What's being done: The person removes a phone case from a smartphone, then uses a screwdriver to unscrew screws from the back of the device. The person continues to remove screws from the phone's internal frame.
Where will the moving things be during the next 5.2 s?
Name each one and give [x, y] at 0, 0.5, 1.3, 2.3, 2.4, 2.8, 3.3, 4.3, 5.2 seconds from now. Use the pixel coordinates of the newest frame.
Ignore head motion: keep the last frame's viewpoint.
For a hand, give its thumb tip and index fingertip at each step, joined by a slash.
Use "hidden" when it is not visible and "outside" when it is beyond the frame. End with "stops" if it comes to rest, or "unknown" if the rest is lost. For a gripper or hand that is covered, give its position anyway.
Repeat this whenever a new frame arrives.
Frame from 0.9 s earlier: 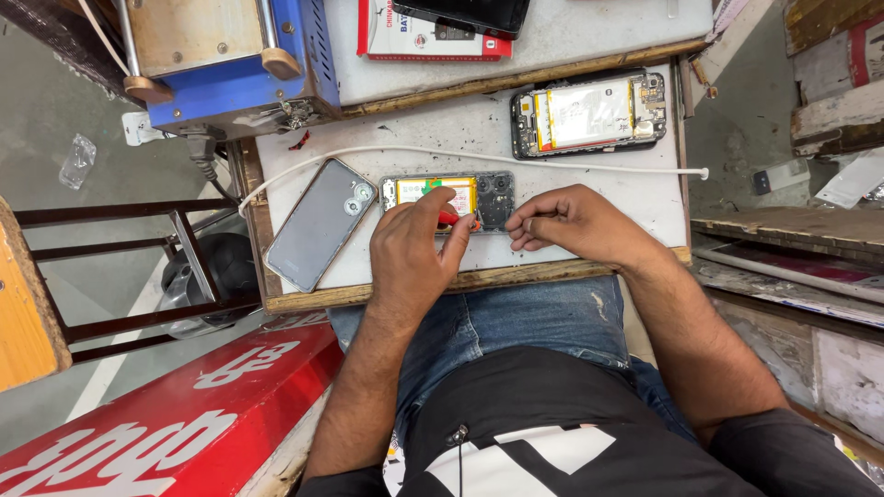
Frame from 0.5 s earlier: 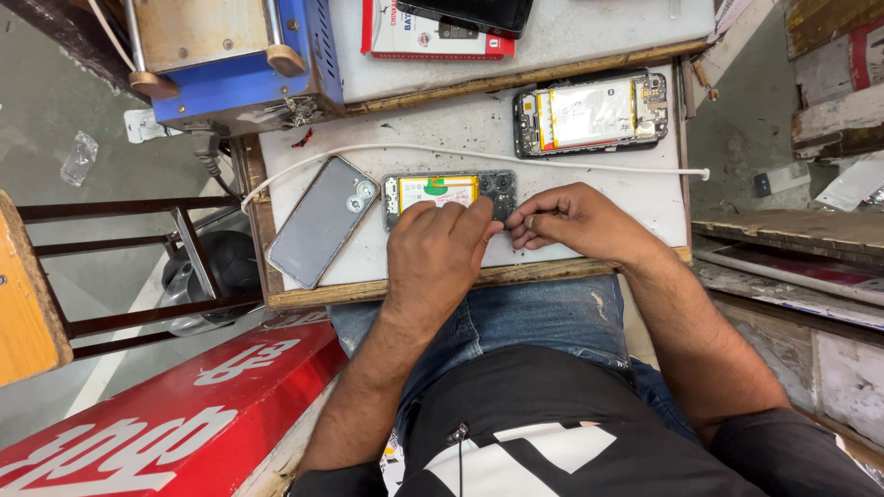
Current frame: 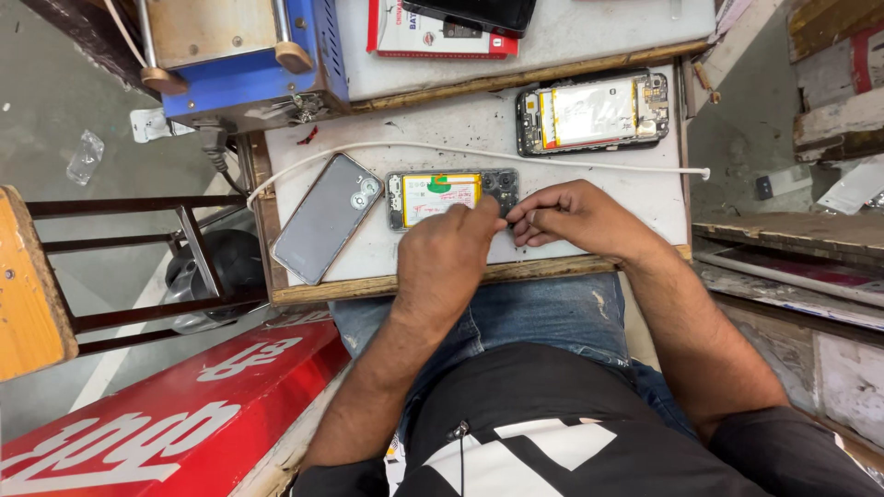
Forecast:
red screwdriver with white cap: hidden hidden hidden [460, 208] [459, 209] [453, 210] [501, 224] [447, 218] [496, 232]
left hand: [484, 222]/[491, 209] [479, 224]/[495, 195] [485, 214]/[479, 197] [483, 207]/[460, 183] [482, 207]/[459, 184] [468, 209]/[449, 181] [483, 231]/[482, 223] [492, 233]/[488, 223] [475, 232]/[484, 219]
right hand: [527, 214]/[505, 216] [521, 216]/[499, 207] [520, 216]/[496, 210] [521, 231]/[501, 217] [521, 231]/[501, 217] [520, 231]/[500, 217] [522, 220]/[500, 215] [527, 211]/[505, 203] [525, 212]/[504, 206]

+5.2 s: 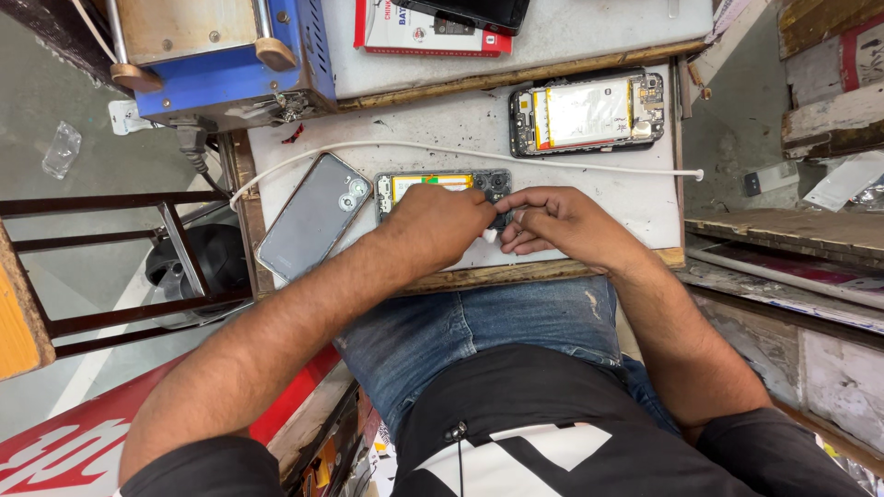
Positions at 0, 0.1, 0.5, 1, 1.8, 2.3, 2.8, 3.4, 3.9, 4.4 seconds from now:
red screwdriver with white cap: [488, 233] [491, 234] [491, 238] [529, 220] [195, 295] [412, 198] [444, 168] [450, 168] hidden hidden
left hand: [466, 233]/[475, 220] [462, 233]/[475, 216] [474, 225]/[486, 207] [521, 220]/[539, 182] [205, 286]/[199, 266] [432, 198]/[398, 165] [460, 170]/[438, 140] [467, 165]/[453, 133] [479, 172]/[489, 141] [484, 168]/[499, 128]
right hand: [516, 214]/[495, 207] [516, 214]/[495, 207] [516, 214]/[493, 206] [538, 185]/[511, 212] [312, 226]/[301, 227] [539, 192]/[528, 171] [499, 245]/[502, 172] [500, 244]/[503, 176] [500, 241]/[507, 185] [503, 241]/[510, 186]

